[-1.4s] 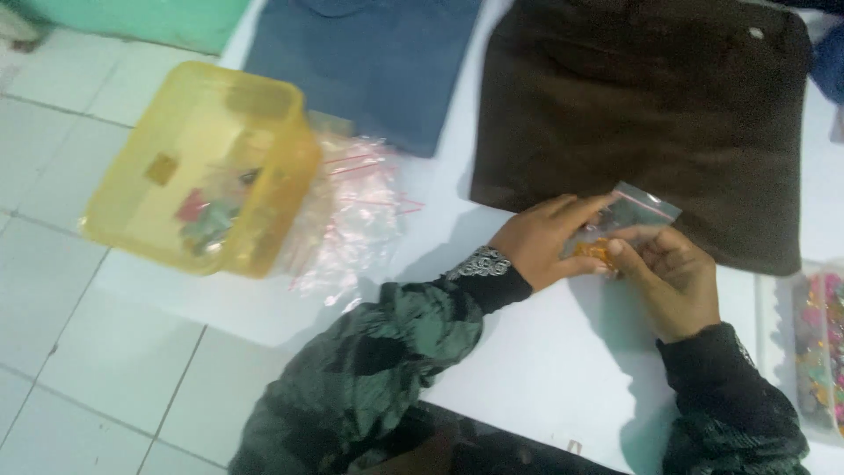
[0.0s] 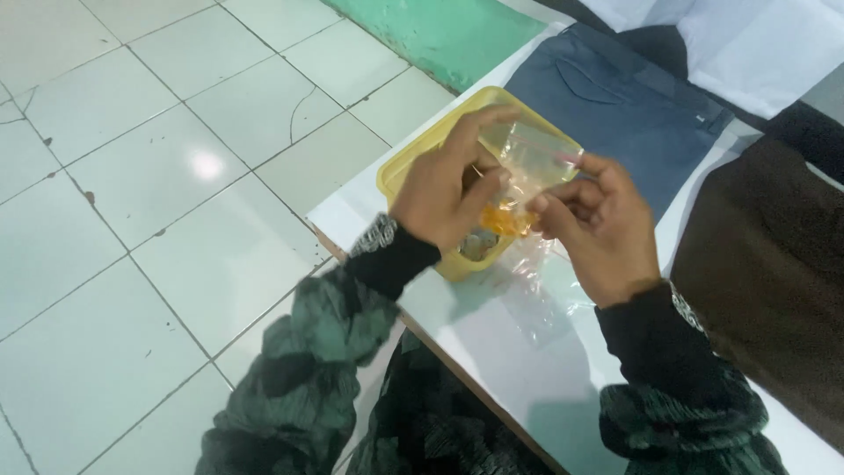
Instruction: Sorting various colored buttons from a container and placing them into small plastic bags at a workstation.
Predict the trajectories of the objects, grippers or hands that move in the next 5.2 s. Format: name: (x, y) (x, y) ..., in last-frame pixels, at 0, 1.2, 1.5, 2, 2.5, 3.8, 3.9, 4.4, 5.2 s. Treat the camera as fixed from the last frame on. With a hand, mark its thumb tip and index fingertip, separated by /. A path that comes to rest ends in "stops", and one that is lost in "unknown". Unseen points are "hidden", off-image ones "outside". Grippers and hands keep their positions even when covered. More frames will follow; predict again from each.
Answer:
bunch of teal buttons: hidden hidden hidden hidden hidden hidden hidden outside (727, 457)
left hand: (499, 177)/(515, 114) outside outside outside outside outside outside (789, 471)/(806, 472) (741, 447)/(763, 438)
right hand: (534, 203)/(558, 162) outside outside outside outside outside outside outside outside/(800, 461)

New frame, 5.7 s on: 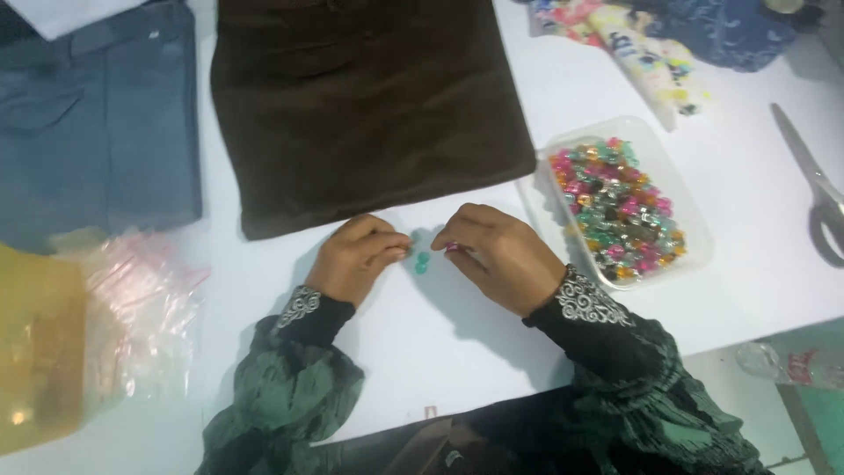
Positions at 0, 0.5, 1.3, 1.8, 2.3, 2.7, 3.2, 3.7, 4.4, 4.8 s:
bunch of teal buttons: (422, 263) (422, 263) (422, 263) (422, 263) (422, 263) (422, 263) (422, 263) (443, 262) stops
left hand: (405, 253)/(409, 245) (600, 207)/(632, 186) (615, 215)/(628, 211) (618, 212)/(628, 205) (601, 226)/(603, 216) (614, 213)/(634, 202) (411, 249)/(421, 236) (426, 277)/(432, 232) (472, 253)/(478, 218) (575, 177)/(602, 147)
right hand: (449, 248)/(438, 245) (675, 188)/(660, 179) (675, 227)/(655, 217) (671, 234)/(655, 225) (634, 266)/(619, 259) (656, 242)/(635, 229) (464, 260)/(453, 252) (448, 243)/(432, 241) (554, 179)/(540, 173) (622, 222)/(580, 207)

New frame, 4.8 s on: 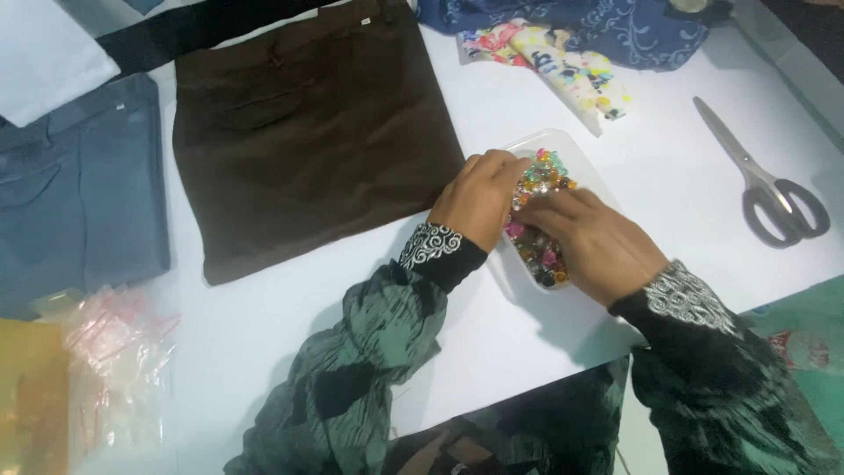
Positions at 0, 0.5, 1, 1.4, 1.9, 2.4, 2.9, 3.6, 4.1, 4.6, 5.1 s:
bunch of teal buttons: (397, 282) (397, 282) (397, 282) (397, 282) (397, 282) (397, 282) (397, 282) (397, 282) (397, 282) (387, 277) (408, 269)
left hand: (509, 192)/(527, 162) (536, 167)/(537, 171) (520, 183)/(529, 178) (520, 172)/(525, 150) (513, 176)/(519, 156) (498, 190)/(506, 168) (465, 204)/(471, 183) (362, 268)/(366, 259) (377, 301)/(370, 255) (385, 305)/(374, 244) (445, 243)/(452, 213)
right hand: (554, 230)/(516, 220) (579, 184)/(554, 181) (564, 186)/(557, 180) (572, 197)/(559, 192) (540, 170)/(531, 166) (529, 176)/(522, 165) (529, 179)/(516, 166) (489, 201)/(484, 196) (400, 264)/(380, 251) (396, 277)/(378, 251) (528, 197)/(516, 188)

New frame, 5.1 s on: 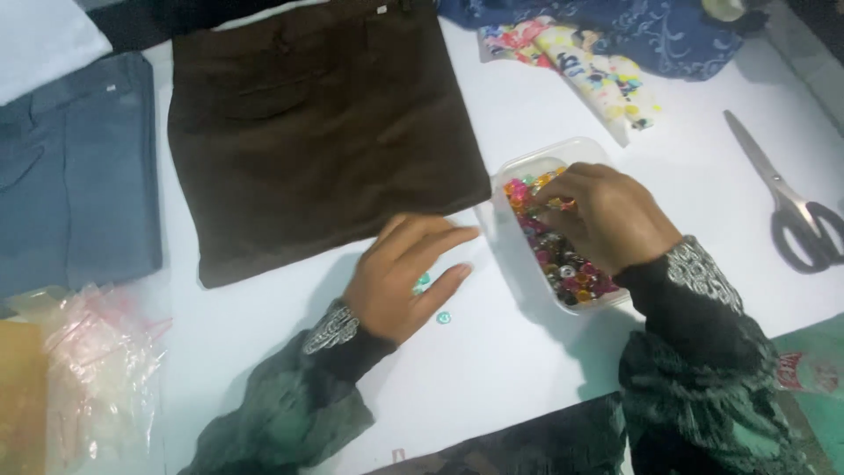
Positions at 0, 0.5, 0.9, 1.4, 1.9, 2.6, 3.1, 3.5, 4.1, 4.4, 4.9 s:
bunch of teal buttons: (425, 285) (425, 285) (425, 285) (425, 285) (425, 285) (425, 285) (393, 297) (374, 300) (333, 325) (333, 306) (345, 309)
left hand: (465, 267)/(475, 235) (540, 196)/(542, 187) (566, 195)/(574, 189) (561, 214)/(573, 197) (569, 212)/(581, 206) (452, 243)/(458, 227) (368, 305)/(375, 284) (385, 399)/(334, 277) (352, 369)/(312, 242) (362, 371)/(324, 245) (367, 334)/(354, 283)
right hand: (547, 215)/(535, 205) (568, 213)/(562, 203) (599, 203)/(594, 186) (602, 199)/(602, 177) (612, 198)/(605, 184) (541, 255)/(527, 235) (409, 277)/(398, 267) (390, 374)/(378, 264) (334, 346)/(308, 292) (360, 355)/(340, 279) (362, 322)/(352, 301)

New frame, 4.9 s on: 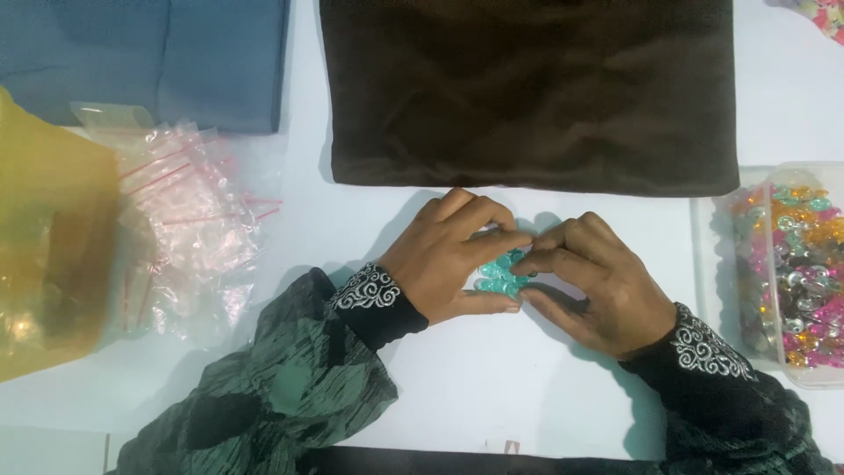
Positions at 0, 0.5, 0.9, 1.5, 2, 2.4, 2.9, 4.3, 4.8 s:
bunch of teal buttons: (502, 272) (500, 267) (492, 264) (490, 266) (490, 266) (486, 262) (484, 263) (549, 239) (554, 248)
left hand: (518, 309)/(525, 244) (505, 304)/(519, 231) (498, 310)/(520, 202) (499, 310)/(521, 203) (497, 313)/(522, 204) (495, 310)/(520, 203) (493, 315)/(521, 204) (497, 299)/(513, 274) (480, 229)/(493, 218)
right hand: (522, 296)/(520, 267) (562, 252)/(553, 232) (517, 268)/(501, 256) (546, 253)/(545, 244) (528, 271)/(523, 264) (504, 269)/(494, 250) (519, 261)/(515, 247) (548, 291)/(554, 214) (488, 320)/(466, 286)

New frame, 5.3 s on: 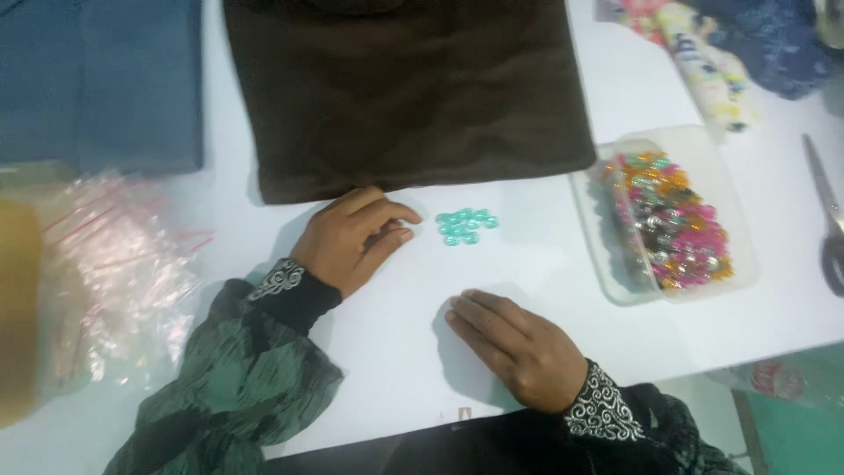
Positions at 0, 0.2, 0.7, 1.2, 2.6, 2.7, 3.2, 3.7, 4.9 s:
empty clear zip bag: hidden hidden hidden hidden (141, 314) (134, 320) (348, 106) (364, 168) (380, 226)
left hand: (408, 231)/(414, 225) (409, 235)/(417, 229) (407, 235)/(415, 229) (407, 233)/(414, 231) (346, 175)/(361, 158) (346, 169)/(362, 149) (215, 156)/(329, 123) (350, 165)/(355, 154) (380, 203)/(371, 203)
right hand: (476, 342)/(452, 313) (513, 353)/(500, 323) (739, 233)/(714, 209) (661, 213)/(634, 197) (132, 314)/(132, 293) (117, 305)/(127, 299) (352, 101)/(364, 107) (380, 191)/(386, 172) (408, 176)/(388, 157)

